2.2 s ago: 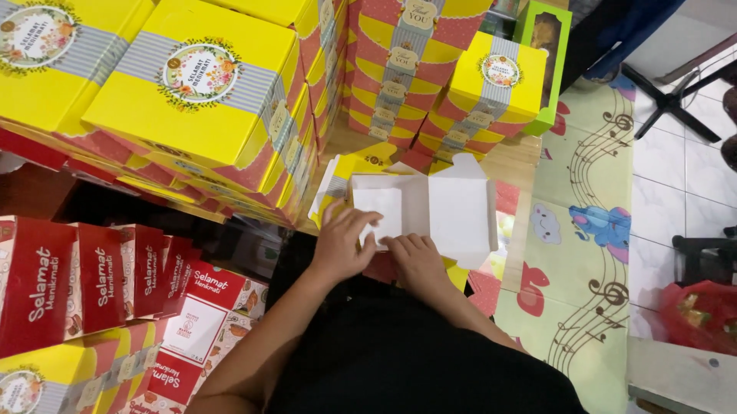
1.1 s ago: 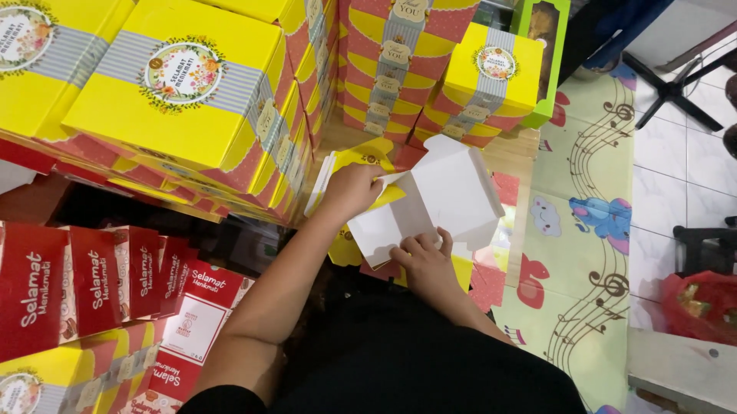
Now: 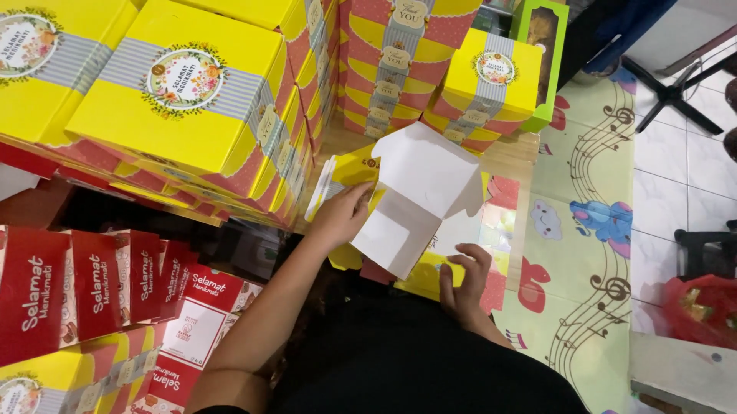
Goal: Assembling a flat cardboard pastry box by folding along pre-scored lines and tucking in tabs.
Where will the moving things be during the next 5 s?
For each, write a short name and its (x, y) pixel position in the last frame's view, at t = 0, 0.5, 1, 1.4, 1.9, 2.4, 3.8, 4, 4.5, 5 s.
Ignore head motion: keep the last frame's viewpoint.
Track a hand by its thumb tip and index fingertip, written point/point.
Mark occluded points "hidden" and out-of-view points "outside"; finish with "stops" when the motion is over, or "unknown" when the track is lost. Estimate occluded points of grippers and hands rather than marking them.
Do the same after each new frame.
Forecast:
small yellow pastry box: (410, 205) (411, 204) (394, 207) (387, 196) (392, 184) (388, 187) (389, 189) (392, 189) (399, 210) (400, 216)
left hand: (366, 205)/(371, 184) (362, 222)/(370, 184) (376, 216)/(357, 199) (376, 207)/(355, 186) (366, 192)/(351, 168) (348, 198)/(345, 172) (364, 179)/(339, 153) (365, 167)/(341, 138) (346, 223)/(368, 194) (351, 238)/(361, 204)
right hand: (443, 267)/(448, 259) (419, 254)/(445, 215) (425, 233)/(439, 197) (435, 194)/(435, 176) (423, 188)/(428, 172) (427, 199)/(428, 180) (421, 199)/(437, 172) (427, 182)/(448, 153) (456, 219)/(437, 194) (436, 223)/(431, 200)

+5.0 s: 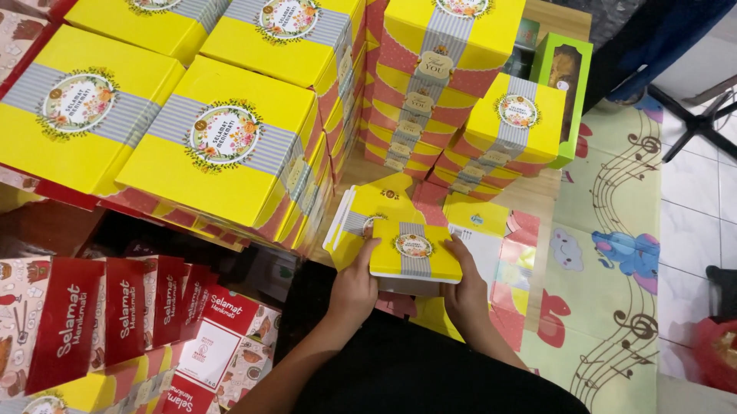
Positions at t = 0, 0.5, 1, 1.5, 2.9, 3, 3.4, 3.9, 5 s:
small yellow pastry box: (415, 253) (413, 252) (409, 251) (411, 251) (403, 247) (404, 248) (405, 245) (402, 243) (403, 237)
left hand: (365, 271)/(376, 239) (369, 268)/(375, 236) (366, 271)/(375, 236) (365, 269)/(379, 239) (379, 277)/(384, 260) (375, 277)/(383, 263) (376, 274)/(375, 262) (365, 272)/(373, 267) (368, 270)/(379, 261)
right hand: (450, 262)/(446, 239) (454, 267)/(445, 238) (442, 271)/(444, 238) (447, 269)/(440, 233) (431, 278)/(428, 262) (433, 279)/(430, 264) (439, 278)/(435, 269) (440, 275)/(437, 271) (443, 270)/(438, 269)

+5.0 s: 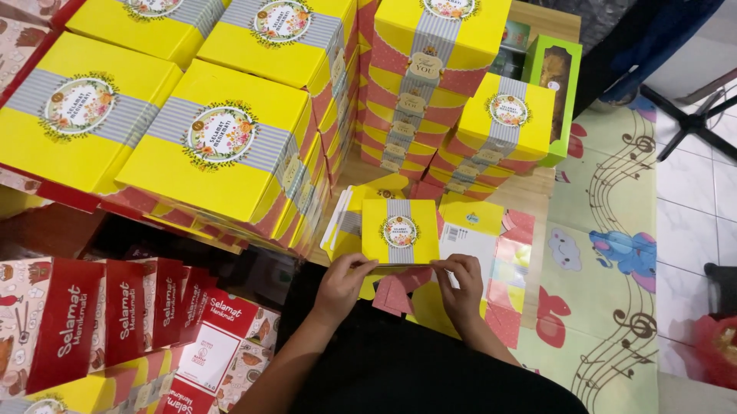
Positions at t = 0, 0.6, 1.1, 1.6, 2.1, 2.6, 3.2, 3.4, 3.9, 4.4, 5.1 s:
small yellow pastry box: (400, 233) (396, 234) (592, 126) (532, 91) (530, 88) (527, 86) stops
left hand: (366, 267)/(376, 257) (381, 270)/(375, 242) (383, 266)/(383, 244) (386, 268)/(392, 252) (386, 267)/(392, 251) (386, 268)/(392, 252) (387, 268)/(393, 251) (386, 269)/(393, 253) (385, 269)/(392, 253) (387, 267)/(393, 251) (389, 274)/(393, 254)
right hand: (440, 265)/(435, 264) (429, 258)/(431, 249) (610, 191)/(620, 183) (587, 120)/(569, 125) (599, 132)/(560, 105) (595, 123)/(558, 100) (594, 122)/(567, 103) (537, 145)/(517, 135) (518, 183)/(504, 158) (516, 185)/(505, 163) (472, 211)/(498, 194)

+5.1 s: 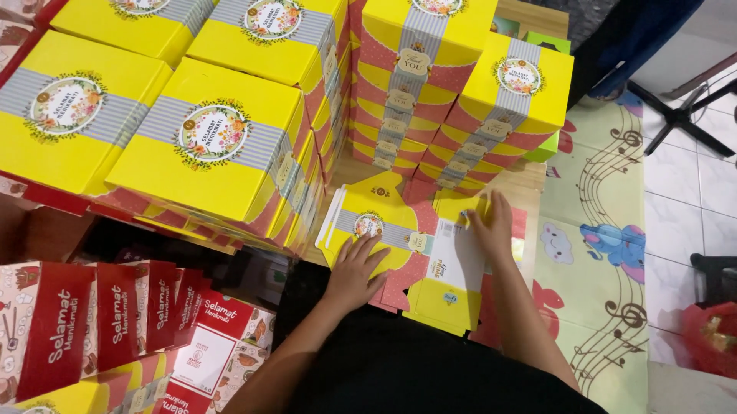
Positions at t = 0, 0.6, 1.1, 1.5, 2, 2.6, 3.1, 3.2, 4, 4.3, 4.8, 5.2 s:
flat yellow cardboard box blank: (423, 245) (425, 244) (434, 228) (468, 242) (434, 275) (446, 275) (429, 254) (428, 253) (422, 247) stops
left hand: (385, 272)/(389, 252) (367, 288)/(375, 274) (381, 234)/(386, 228) (382, 236)/(380, 225) (369, 214)/(372, 193) (367, 209)/(367, 187) (383, 259)/(385, 232) (363, 291)/(369, 253) (349, 254)/(344, 240) (356, 247)/(357, 229) (376, 266)/(384, 239) (365, 295)/(395, 258)
right hand: (467, 208)/(492, 191) (466, 270)/(472, 241) (474, 301)/(468, 250) (610, 269)/(609, 275) (574, 273)/(562, 234) (523, 310)/(519, 292) (496, 271)/(503, 264) (500, 274)/(510, 264) (484, 345)/(482, 286) (494, 315)/(492, 290) (485, 268)/(485, 242) (470, 285)/(457, 259)

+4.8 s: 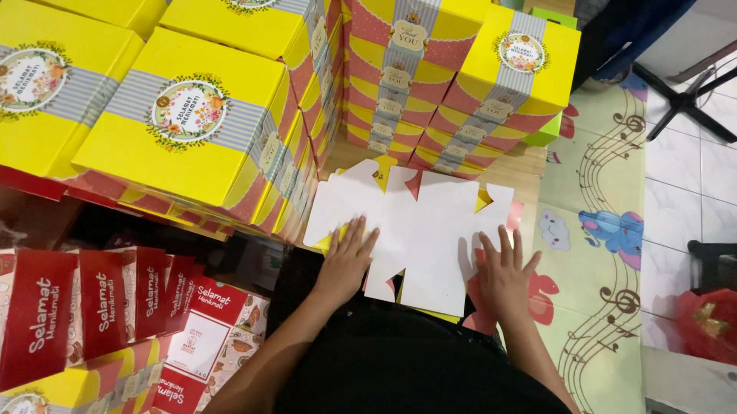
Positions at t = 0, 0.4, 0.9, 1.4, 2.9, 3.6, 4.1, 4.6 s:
left hand: (370, 257)/(378, 229) (360, 286)/(389, 248) (386, 294)/(385, 259) (393, 255)/(382, 215) (407, 204)/(406, 201) (423, 217)/(417, 213) (452, 255)/(444, 216) (453, 260)/(447, 216)
right hand: (481, 258)/(481, 232) (466, 275)/(453, 249) (435, 318)/(439, 265) (444, 268)/(478, 235) (430, 257)/(445, 227) (432, 258)/(472, 222) (458, 248)/(458, 225) (548, 215)/(532, 199)

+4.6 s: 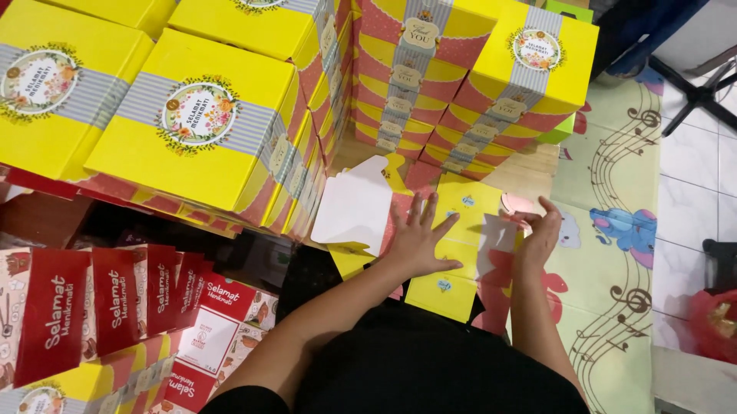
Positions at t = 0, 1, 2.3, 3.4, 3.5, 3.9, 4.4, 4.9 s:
flat yellow cardboard box blank: (419, 224) (411, 223) (417, 227) (421, 229) (420, 228) (424, 228) (431, 227) (434, 228)
left hand: (461, 261)/(454, 215) (457, 259)/(453, 215) (382, 194)/(371, 168) (371, 216)/(347, 184) (370, 213)/(343, 185) (367, 215)/(341, 186) (366, 213)/(344, 184) (362, 202)/(345, 182)
right hand: (559, 215)/(542, 198) (464, 226)/(465, 203) (414, 245)/(420, 215) (416, 244)/(421, 215) (416, 244)/(422, 215) (417, 243)/(423, 214) (426, 241)/(433, 213) (426, 241)/(434, 212)

